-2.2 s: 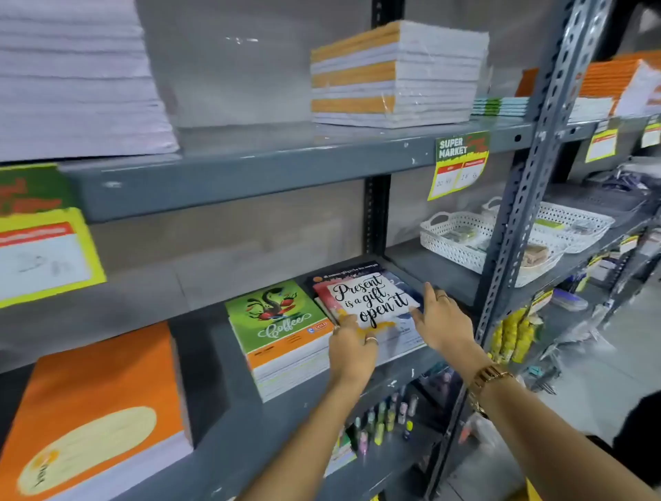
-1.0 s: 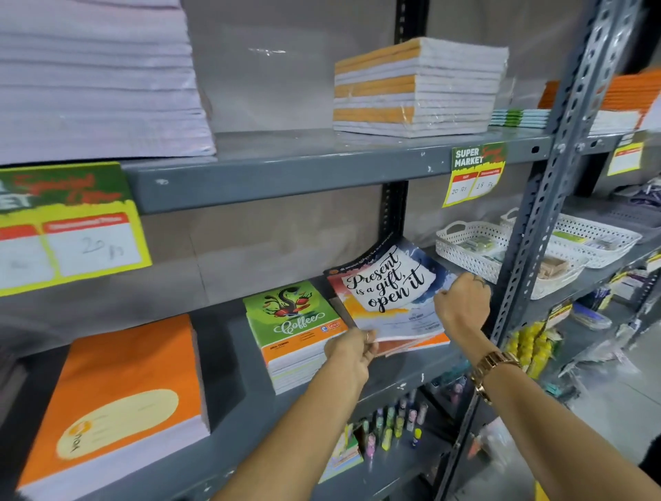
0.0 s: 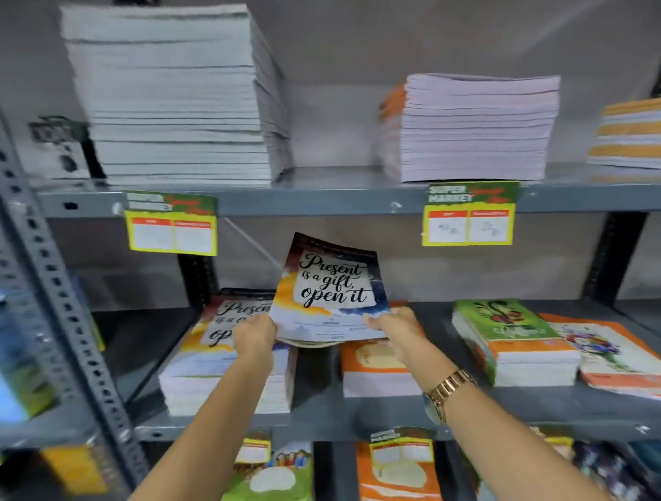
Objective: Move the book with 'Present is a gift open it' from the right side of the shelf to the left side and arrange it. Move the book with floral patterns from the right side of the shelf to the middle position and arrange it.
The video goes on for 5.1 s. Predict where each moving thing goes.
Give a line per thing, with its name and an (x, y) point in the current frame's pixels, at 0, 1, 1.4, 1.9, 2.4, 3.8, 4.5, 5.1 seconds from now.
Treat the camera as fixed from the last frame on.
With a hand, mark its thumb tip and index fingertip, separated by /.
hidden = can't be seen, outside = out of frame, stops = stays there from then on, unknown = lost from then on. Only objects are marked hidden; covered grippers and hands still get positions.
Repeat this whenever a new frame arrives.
'Present is a gift, open it' book: (329, 290) (245, 329) (248, 328) (260, 315) stops
floral cover book: (596, 348) (596, 348) (596, 348) (596, 348) (596, 348) (617, 301) (509, 321) (509, 321)
floral cover book: hidden hidden hidden hidden hidden (647, 352) (647, 352) outside
left hand: (266, 323)/(270, 322) (173, 364)/(175, 361) (204, 353)/(191, 336) (362, 318)/(359, 298) (520, 328)/(520, 308) (566, 410)/(560, 376) (505, 418)/(502, 389) (545, 425)/(545, 394)
right hand: (363, 322)/(380, 316) (271, 360)/(276, 354) (290, 355)/(295, 354) (445, 325)/(442, 309) (623, 359)/(633, 343) (660, 314)/outside (561, 330)/(562, 335) (600, 329)/(594, 335)

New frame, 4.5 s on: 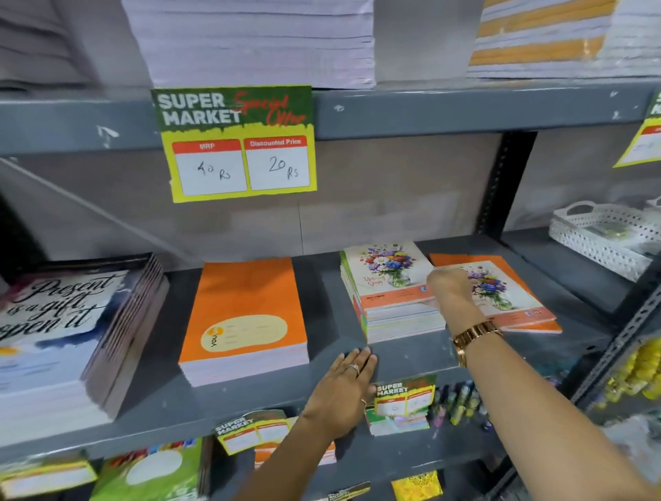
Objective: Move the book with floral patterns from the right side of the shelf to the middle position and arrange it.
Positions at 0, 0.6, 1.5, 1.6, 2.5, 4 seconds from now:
floral cover book: (495, 292) (516, 296) (493, 286) (493, 287) (495, 270) (394, 267)
left hand: (372, 378)/(374, 345) (410, 378)/(414, 345) (469, 362)/(468, 332) (468, 363)/(467, 332) (427, 382)/(433, 349) (408, 394)/(411, 355)
right hand: (435, 276)/(438, 279) (470, 271)/(464, 279) (497, 315)/(542, 305) (499, 315)/(543, 306) (522, 288)/(549, 268) (428, 270)/(443, 271)

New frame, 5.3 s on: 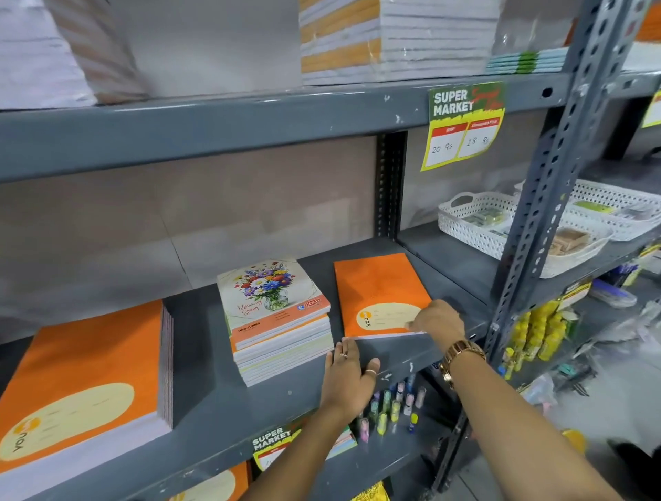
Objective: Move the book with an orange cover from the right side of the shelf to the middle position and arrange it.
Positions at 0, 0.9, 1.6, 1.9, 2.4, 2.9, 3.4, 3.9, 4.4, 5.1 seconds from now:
orange cover book: (382, 293) (384, 294) (400, 265) (353, 254) (170, 294) (92, 362) (89, 366) (93, 363) (92, 366) (87, 370)
left hand: (373, 355)/(347, 331) (368, 356)/(350, 333) (361, 343)/(348, 333) (295, 306)/(310, 306) (78, 361)/(73, 370) outside outside/(5, 422) outside/(10, 423) outside/(3, 432) outside
right hand: (406, 328)/(430, 320) (409, 332)/(441, 317) (440, 285)/(446, 280) (403, 286)/(407, 274) (199, 321)/(216, 305) (130, 387)/(150, 380) (109, 421)/(122, 383) (139, 409)/(126, 378) (139, 410)/(124, 380) (137, 414)/(151, 402)

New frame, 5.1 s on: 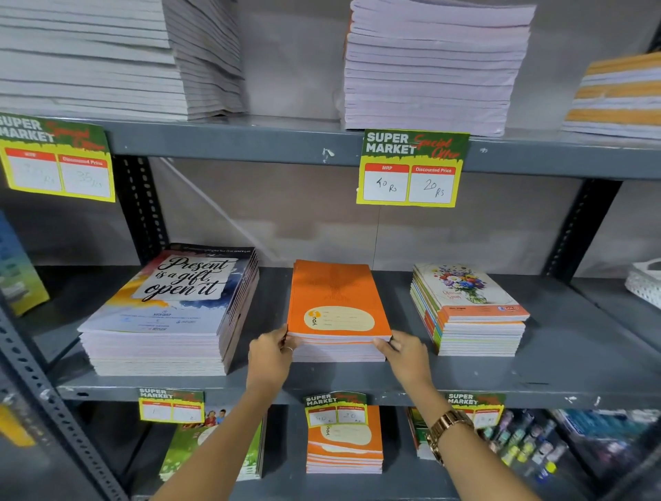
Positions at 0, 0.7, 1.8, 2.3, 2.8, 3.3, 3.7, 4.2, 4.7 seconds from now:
left hand: (293, 340)/(293, 328) (288, 342)/(291, 329) (305, 331)/(295, 316) (402, 322)/(385, 325) (463, 318)/(447, 292) (458, 321)/(445, 297) stops
right hand: (374, 339)/(376, 336) (379, 341)/(378, 339) (375, 343)/(378, 318) (482, 310)/(469, 314) (513, 317)/(522, 299) (506, 322)/(519, 300) (513, 323)/(521, 302) (511, 324)/(519, 304) (510, 324)/(512, 302)

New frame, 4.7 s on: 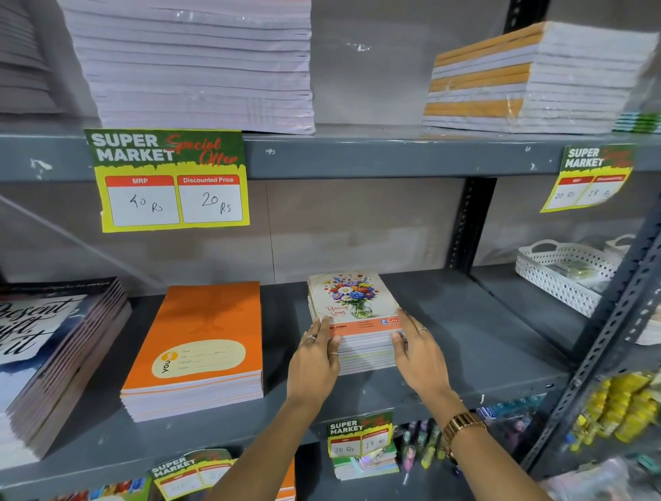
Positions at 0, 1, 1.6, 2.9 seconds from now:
left hand: (337, 336)/(327, 313) (208, 355)/(187, 325) outside outside
right hand: (396, 331)/(399, 306) (288, 339)/(284, 310) (50, 390)/(55, 357) outside

